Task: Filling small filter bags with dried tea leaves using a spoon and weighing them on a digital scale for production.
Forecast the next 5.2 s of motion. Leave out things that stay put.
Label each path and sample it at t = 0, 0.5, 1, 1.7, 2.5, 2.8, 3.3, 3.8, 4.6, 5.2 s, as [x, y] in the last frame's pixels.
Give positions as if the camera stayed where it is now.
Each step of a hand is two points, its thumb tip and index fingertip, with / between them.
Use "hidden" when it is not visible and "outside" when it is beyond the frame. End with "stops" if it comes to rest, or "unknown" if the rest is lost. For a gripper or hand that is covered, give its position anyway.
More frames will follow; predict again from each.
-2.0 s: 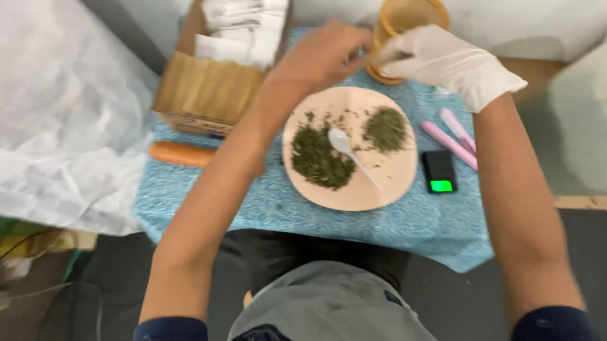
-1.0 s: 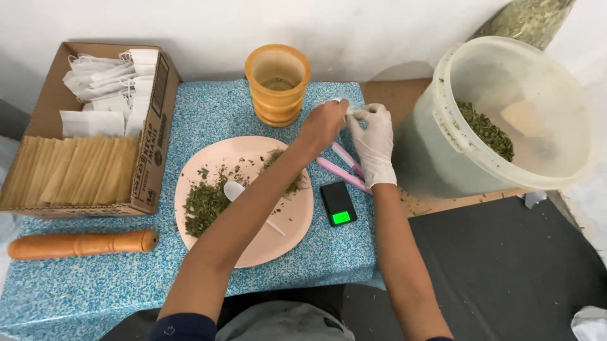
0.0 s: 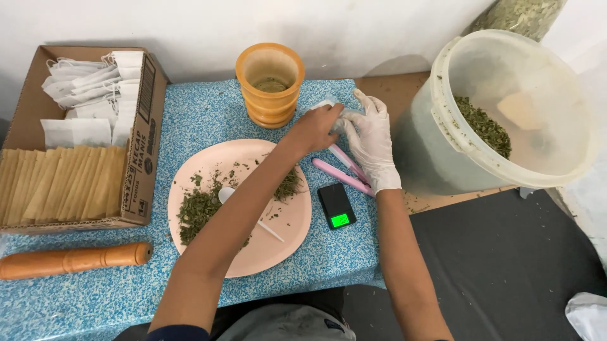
white filter bag: hidden [353, 119] [264, 177] [188, 224] [194, 209] [204, 195] [216, 212] [216, 215] [200, 200] [195, 200]
left hand: [334, 135]/[342, 111] [350, 128]/[358, 109] [255, 192]/[246, 184] [209, 232]/[195, 242] [206, 218]/[202, 217] [196, 222]/[191, 213] [202, 225]/[194, 215] [204, 230]/[202, 213] [196, 218]/[192, 216] [209, 219]/[206, 216]
right hand: [344, 120]/[341, 121] [380, 111]/[373, 116] [293, 144]/[286, 135] [208, 236]/[199, 221] [218, 216]/[222, 200] [216, 218]/[208, 223] [222, 204]/[225, 177] [225, 200]/[235, 191] [214, 219]/[228, 203] [214, 214]/[210, 205]

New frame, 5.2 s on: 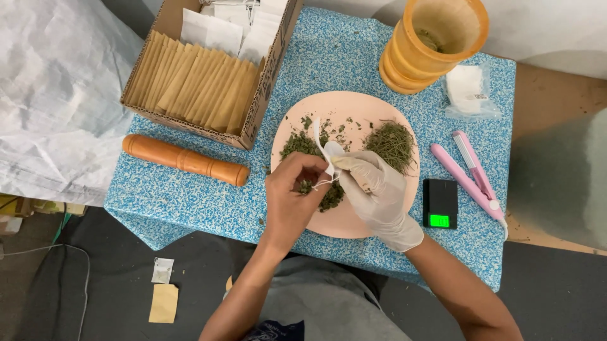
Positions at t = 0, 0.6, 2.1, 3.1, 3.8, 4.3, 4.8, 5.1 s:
white filter bag: [322, 148] [333, 146] [314, 205] [317, 173] [328, 194] [322, 186] [324, 169] [329, 168]
left hand: [326, 172]/[328, 168] [328, 159]/[332, 148] [317, 200]/[314, 200] [324, 171]/[324, 162] [327, 180]/[335, 179] [327, 191]/[327, 173] [331, 163]/[330, 158] [333, 165]/[334, 158]
right hand: [336, 169]/[339, 159] [331, 169]/[336, 161] [321, 192]/[324, 178] [340, 162]/[342, 147] [347, 171]/[351, 169] [335, 173]/[338, 167] [344, 162]/[348, 152] [355, 162]/[357, 154]

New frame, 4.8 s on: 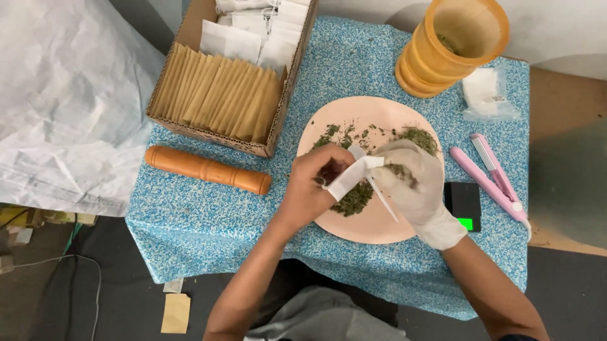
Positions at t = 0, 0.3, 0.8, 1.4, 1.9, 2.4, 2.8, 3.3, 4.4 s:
white filter bag: [353, 176] [357, 175] [353, 174] [348, 172] [347, 173] [379, 184] [385, 191] [371, 200] [331, 172]
left hand: [361, 170]/[362, 166] [366, 172]/[368, 166] [364, 171]/[363, 162] [352, 162]/[329, 170] [354, 168]/[335, 170] [388, 211]/[380, 144] [383, 193]/[379, 153] [385, 205]/[377, 163] [334, 185]/[336, 152]
right hand: [372, 169]/[376, 158] [380, 167]/[381, 160] [369, 168]/[373, 160] [373, 168]/[379, 162] [370, 167]/[373, 162] [384, 165]/[376, 158] [370, 167]/[360, 155] [372, 171]/[363, 155] [373, 176]/[380, 175]

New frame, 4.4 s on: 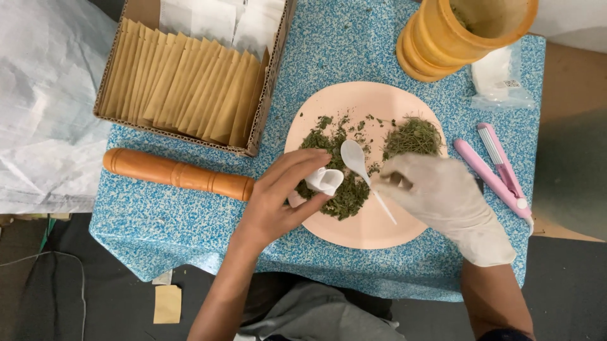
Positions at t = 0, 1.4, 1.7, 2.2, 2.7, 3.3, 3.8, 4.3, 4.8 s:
white plastic spoon: [365, 176] [371, 149] [367, 157] [375, 147] [358, 154] [374, 145] [375, 159] [366, 166] [346, 165]
left hand: [329, 193]/[330, 158] [330, 187]/[324, 155] [333, 188]/[326, 149] [332, 188]/[326, 153] [324, 180]/[319, 151] [326, 183]/[321, 148] [327, 183]/[325, 150] [334, 190]/[330, 160] [340, 208]/[333, 161]
right hand: [372, 179]/[380, 176] [386, 150]/[388, 146] [378, 156]/[382, 152] [387, 144]/[391, 142] [372, 156]/[374, 152] [391, 144]/[390, 135] [395, 152]/[392, 150] [388, 155]/[389, 156] [380, 155]/[376, 164]

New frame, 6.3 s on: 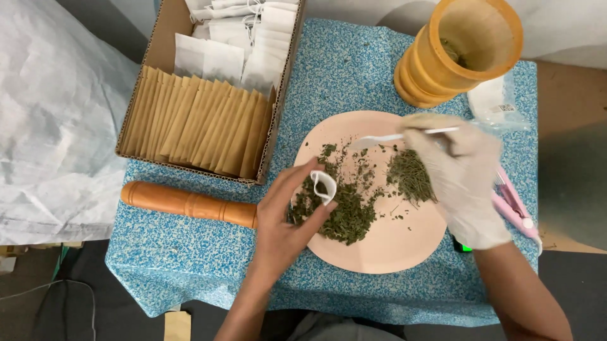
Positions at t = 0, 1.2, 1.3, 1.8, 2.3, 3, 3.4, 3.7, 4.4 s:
white filter bag: [323, 187] [323, 196] [324, 191] [333, 190] [330, 195] [331, 196] [332, 198] [335, 202] [326, 193]
white plastic spoon: [396, 137] [370, 170] [373, 168] [380, 160] [385, 156] [399, 165] [398, 176] [388, 198] [434, 194]
left hand: [331, 204]/[316, 162] [328, 211]/[315, 178] [331, 206]/[319, 173] [337, 202]/[326, 169] [338, 207]/[324, 173] [336, 209]/[324, 176] [342, 210]/[327, 177] [344, 214]/[332, 182] [332, 210]/[317, 172]
right hand: [402, 133]/[403, 124] [377, 160]/[378, 154] [379, 157]/[379, 150] [387, 149]/[389, 147] [396, 142]/[396, 141] [423, 150]/[418, 147] [421, 172]/[424, 162] [398, 200]/[405, 193] [470, 180]/[453, 183]

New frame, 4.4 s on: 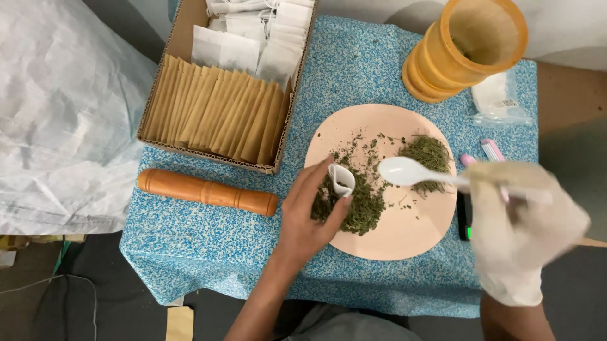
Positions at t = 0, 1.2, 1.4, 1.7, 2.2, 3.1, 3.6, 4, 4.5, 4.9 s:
white plastic spoon: [448, 179] [396, 162] [397, 163] [410, 160] [425, 159] [411, 194] [418, 141] [384, 164] [419, 153] [413, 177]
left hand: [346, 197]/[333, 160] [346, 194]/[335, 160] [348, 196]/[337, 161] [349, 200]/[332, 159] [351, 205]/[339, 169] [352, 205]/[326, 161] [346, 200]/[328, 168] [346, 198]/[317, 157] [347, 202]/[330, 168] [347, 202]/[330, 168]
right hand: [483, 165]/[466, 168] [412, 148]/[413, 145] [416, 148]/[413, 147] [436, 140]/[429, 142] [451, 144]/[451, 145] [427, 202]/[432, 198] [440, 135]/[434, 129] [392, 150]/[392, 148] [446, 137]/[439, 133] [442, 186]/[445, 178]

